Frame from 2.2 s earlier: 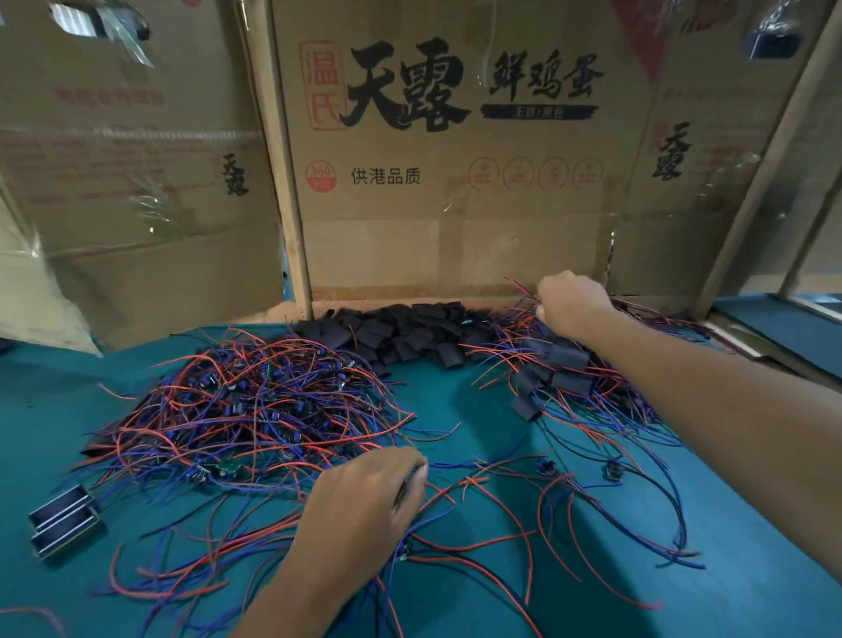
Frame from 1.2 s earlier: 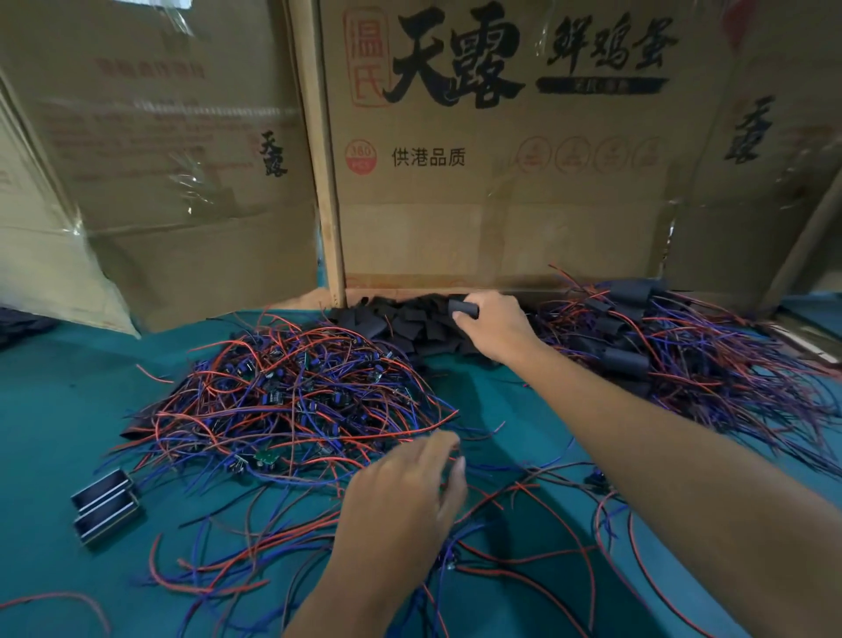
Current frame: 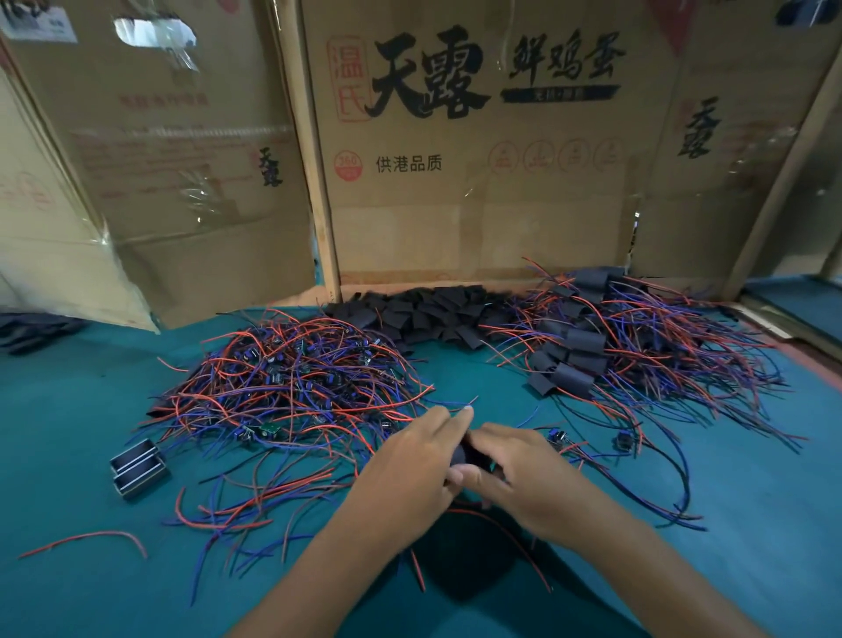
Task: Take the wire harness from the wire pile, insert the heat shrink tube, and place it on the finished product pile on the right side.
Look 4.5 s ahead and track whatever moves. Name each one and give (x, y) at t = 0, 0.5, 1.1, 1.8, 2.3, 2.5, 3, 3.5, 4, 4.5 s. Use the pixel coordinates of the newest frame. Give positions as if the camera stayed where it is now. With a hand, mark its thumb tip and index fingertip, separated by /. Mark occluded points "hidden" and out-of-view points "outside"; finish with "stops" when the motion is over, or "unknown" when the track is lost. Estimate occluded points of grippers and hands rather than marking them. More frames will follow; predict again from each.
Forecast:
black heat shrink tube: (470, 454) (480, 422) (484, 425) (489, 424) (490, 417) (486, 419) (483, 420) (468, 430) (458, 415) (487, 400)
red and blue wire harness with circuit board: hidden hidden (361, 294) (319, 377) (337, 348) (325, 336) (358, 366) (352, 373) (396, 405) (434, 439)
left hand: (459, 464)/(472, 398) (376, 350)/(394, 334) (362, 306)/(364, 285) (350, 370)/(337, 385) (344, 349)/(351, 341) (341, 329)/(344, 333) (374, 350)/(365, 374) (381, 353)/(371, 393) (425, 400)/(419, 428) (441, 454)/(458, 455)
right hand: (440, 465)/(470, 464) (469, 434)/(473, 425) (471, 439)/(484, 434) (474, 437)/(486, 432) (475, 428)/(484, 416) (475, 433)/(483, 417) (473, 437)/(479, 423) (458, 450)/(467, 432) (456, 440)/(443, 416) (492, 398)/(477, 401)

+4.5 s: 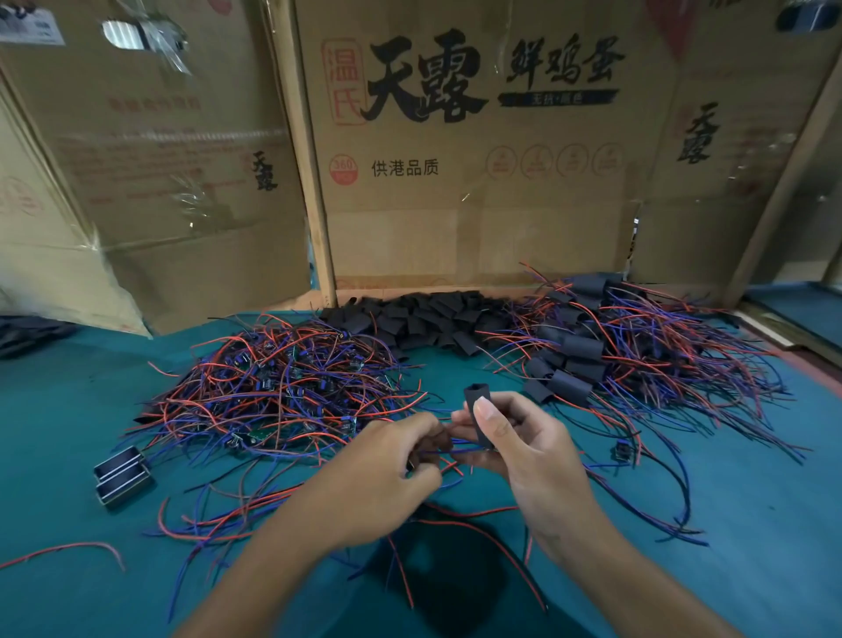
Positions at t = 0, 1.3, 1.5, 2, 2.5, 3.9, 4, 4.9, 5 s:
black heat shrink tube: (479, 408) (524, 384) (519, 389) (513, 389) (458, 445) (471, 436) (468, 436) (481, 427) (506, 390)
red and blue wire harness with circuit board: (424, 449) (371, 408) (372, 408) (386, 418) (402, 449) (449, 434) (453, 434) (472, 426) (499, 388)
left hand: (431, 464)/(448, 466) (402, 392)/(404, 396) (402, 393)/(404, 395) (412, 409)/(413, 413) (418, 460)/(436, 423) (452, 440)/(447, 433) (447, 434)/(449, 429) (409, 410)/(403, 430) (380, 392)/(359, 419)
right hand: (484, 407)/(468, 409) (515, 400)/(516, 367) (503, 406)/(513, 373) (508, 404)/(513, 366) (448, 464)/(445, 426) (460, 451)/(455, 412) (461, 453)/(456, 412) (471, 437)/(465, 419) (495, 397)/(494, 380)

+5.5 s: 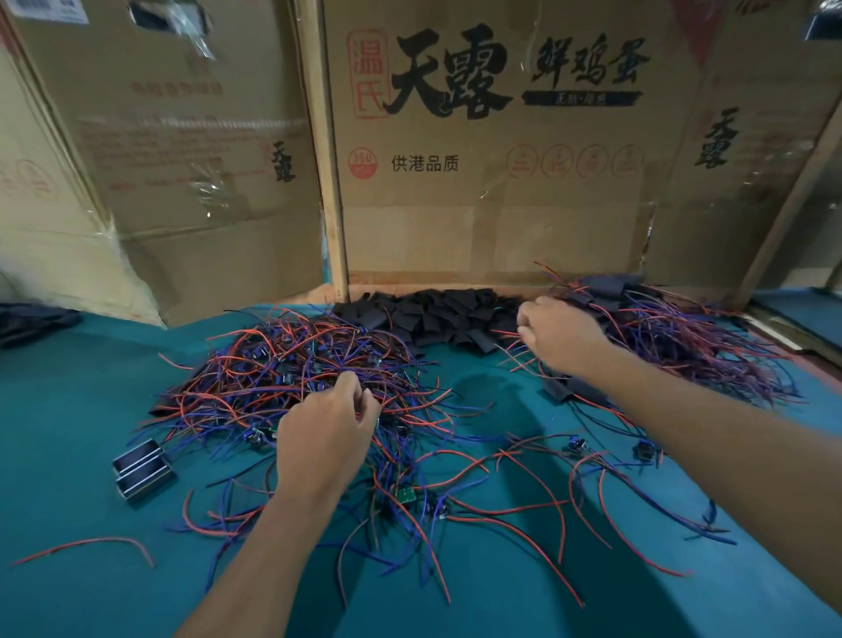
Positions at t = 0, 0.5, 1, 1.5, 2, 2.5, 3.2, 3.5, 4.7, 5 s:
black heat shrink tube: (564, 355) (587, 329) stops
black heat shrink tube: hidden (481, 331) (489, 435) (510, 420) (512, 419) (525, 405) (523, 419) (580, 372) (552, 390) (549, 393)
red and blue wire harness with circuit board: hidden hidden hidden hidden (371, 405) (386, 363) (437, 386) (439, 402) (396, 399) (398, 399)
left hand: (366, 393)/(352, 417) (370, 398)/(356, 417) (498, 457)/(481, 398) (376, 412)/(348, 420) (386, 395)/(367, 406) (393, 365)/(386, 370) (445, 397)/(422, 388) (469, 402)/(461, 402) (422, 387)/(412, 417) (425, 390)/(419, 413)
right hand: (522, 326)/(527, 327) (482, 335)/(492, 334) (483, 427)/(479, 448) (514, 416)/(488, 416) (515, 415)/(489, 414) (526, 401)/(500, 397) (525, 412)/(479, 398) (594, 359)/(538, 340) (544, 407)/(537, 374) (540, 411)/(534, 375)

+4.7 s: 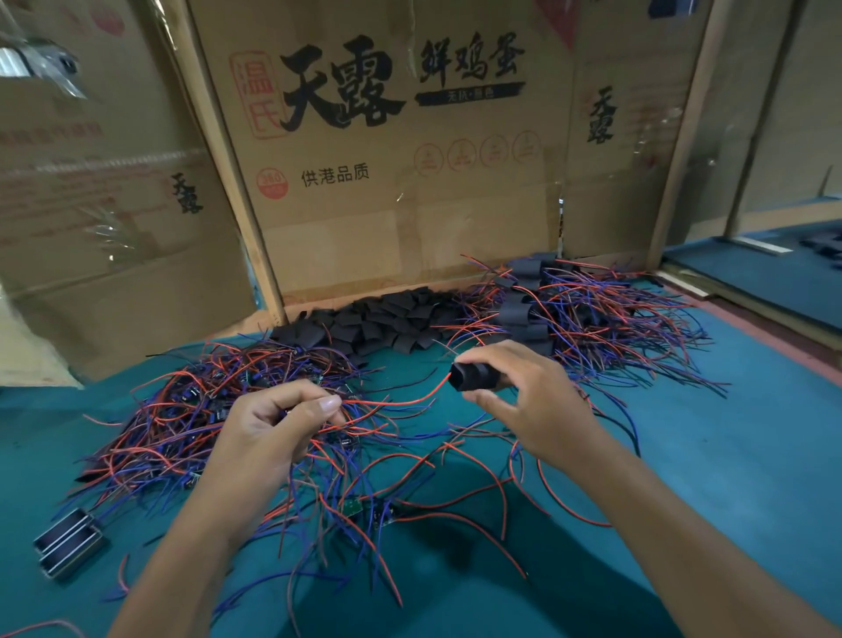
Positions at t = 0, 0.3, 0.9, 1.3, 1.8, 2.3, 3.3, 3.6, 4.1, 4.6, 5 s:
black heat shrink tube: (474, 376) (471, 379) (470, 386) (458, 398) (423, 420) (429, 414) (429, 419) (429, 421) (429, 422) (439, 426) (490, 333)
red and blue wire harness with circuit board: (311, 416) (313, 416) (318, 429) (321, 431) (377, 427) (398, 417) (411, 420) (415, 422) (425, 422) (435, 426) (490, 333)
left hand: (332, 400)/(333, 430) (334, 402)/(341, 425) (357, 421)/(362, 437) (370, 419)/(365, 438) (390, 433)/(389, 389) (406, 431)/(395, 412) (399, 432)/(399, 422) (394, 430)/(405, 417) (395, 435)/(417, 423) (406, 452)/(442, 423) (308, 403)/(331, 403)
right hand: (469, 394)/(457, 364) (466, 398)/(453, 366) (459, 402)/(452, 363) (454, 414)/(440, 379) (416, 440)/(404, 397) (426, 428)/(412, 396) (420, 440)/(409, 396) (418, 442)/(405, 397) (421, 436)/(408, 402) (432, 431)/(423, 422) (476, 338)/(474, 327)

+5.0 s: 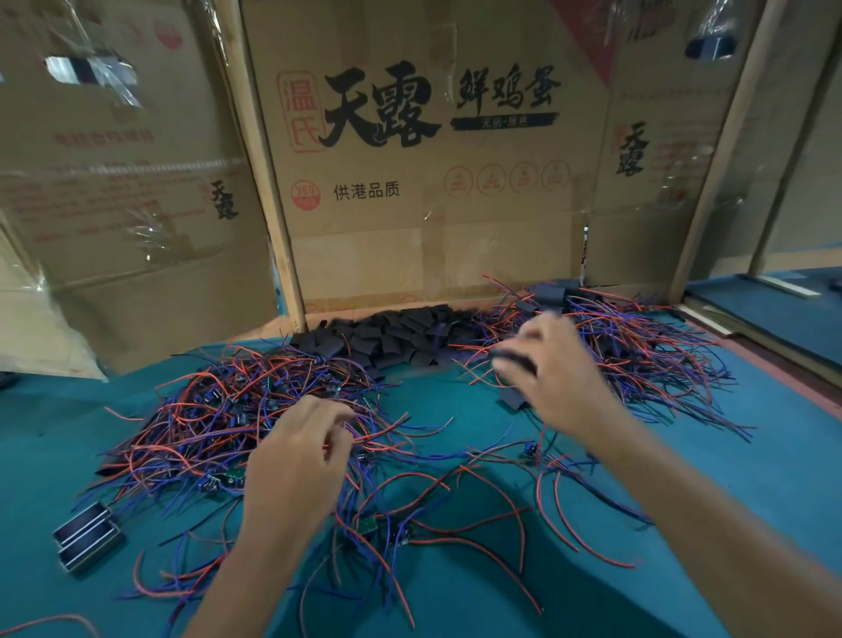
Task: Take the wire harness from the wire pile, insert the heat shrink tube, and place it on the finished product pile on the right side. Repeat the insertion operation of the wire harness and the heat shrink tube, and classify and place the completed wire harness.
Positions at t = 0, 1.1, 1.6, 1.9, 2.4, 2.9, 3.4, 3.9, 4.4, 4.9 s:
black heat shrink tube: (513, 359) (542, 307) stops
black heat shrink tube: hidden (420, 338) (461, 416) (457, 431) (453, 443) (466, 424) (484, 406) (476, 414) stops
red and blue wire harness with circuit board: hidden hidden hidden (291, 442) (292, 446) (321, 409) (330, 413) (337, 418) stops
left hand: (332, 417)/(353, 418) (320, 422)/(331, 437) (380, 503)/(381, 502) (297, 438)/(287, 440) (314, 445)/(298, 435) (340, 415)/(327, 393) (342, 402)/(349, 397) (352, 402)/(353, 403) (361, 403)/(364, 420) (356, 405)/(361, 420)
right hand: (499, 363)/(497, 351) (403, 338)/(425, 343) (450, 423)/(446, 412) (443, 436)/(445, 415) (437, 448)/(441, 432) (445, 437)/(455, 421) (471, 428)/(470, 406) (459, 437)/(467, 422) (452, 430)/(465, 419) (453, 431)/(468, 421)

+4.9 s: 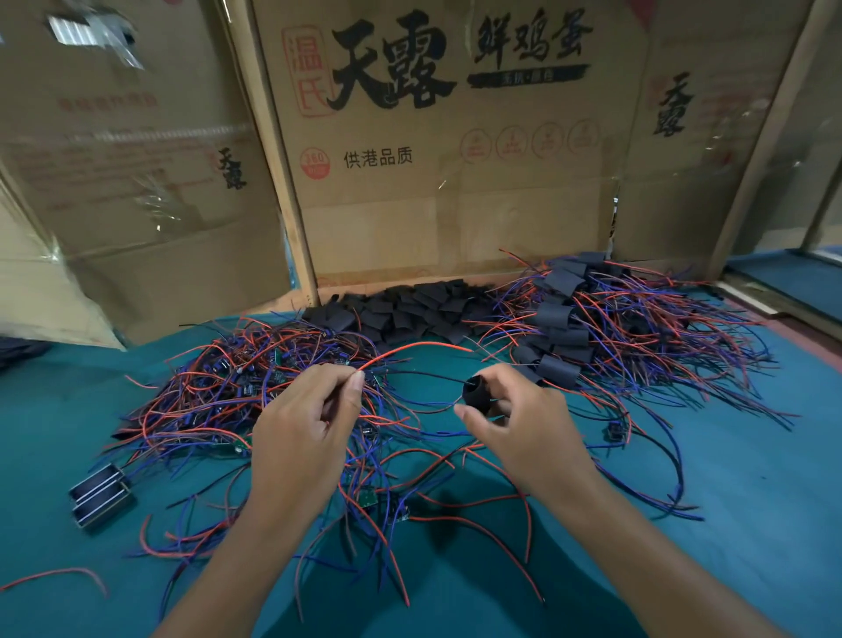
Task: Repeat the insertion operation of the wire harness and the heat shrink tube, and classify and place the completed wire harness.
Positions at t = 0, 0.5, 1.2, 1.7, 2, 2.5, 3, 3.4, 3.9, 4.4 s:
black heat shrink tube: (479, 393) (489, 383) (471, 403) (461, 413) (450, 418) (453, 418) (454, 430) (529, 312) (560, 279) (560, 279)
red and blue wire harness with circuit board: (335, 395) (354, 409) (372, 417) (410, 425) (415, 419) (435, 417) (449, 430) (526, 312) (560, 279) (560, 279)
left hand: (353, 377)/(359, 393) (371, 389)/(377, 402) (395, 401)/(395, 414) (416, 434)/(433, 405) (429, 429)/(419, 416) (423, 428)/(426, 415) (423, 440)/(440, 443) (400, 429)/(397, 389) (375, 416)/(369, 408) (378, 409)/(376, 418)
right hand: (457, 408)/(473, 397) (470, 397)/(483, 384) (464, 416)/(456, 377) (454, 426)/(444, 395) (443, 433)/(433, 400) (443, 436)/(434, 397) (449, 436)/(438, 416) (517, 309)/(518, 297) (493, 317)/(494, 320) (435, 333)/(450, 324)

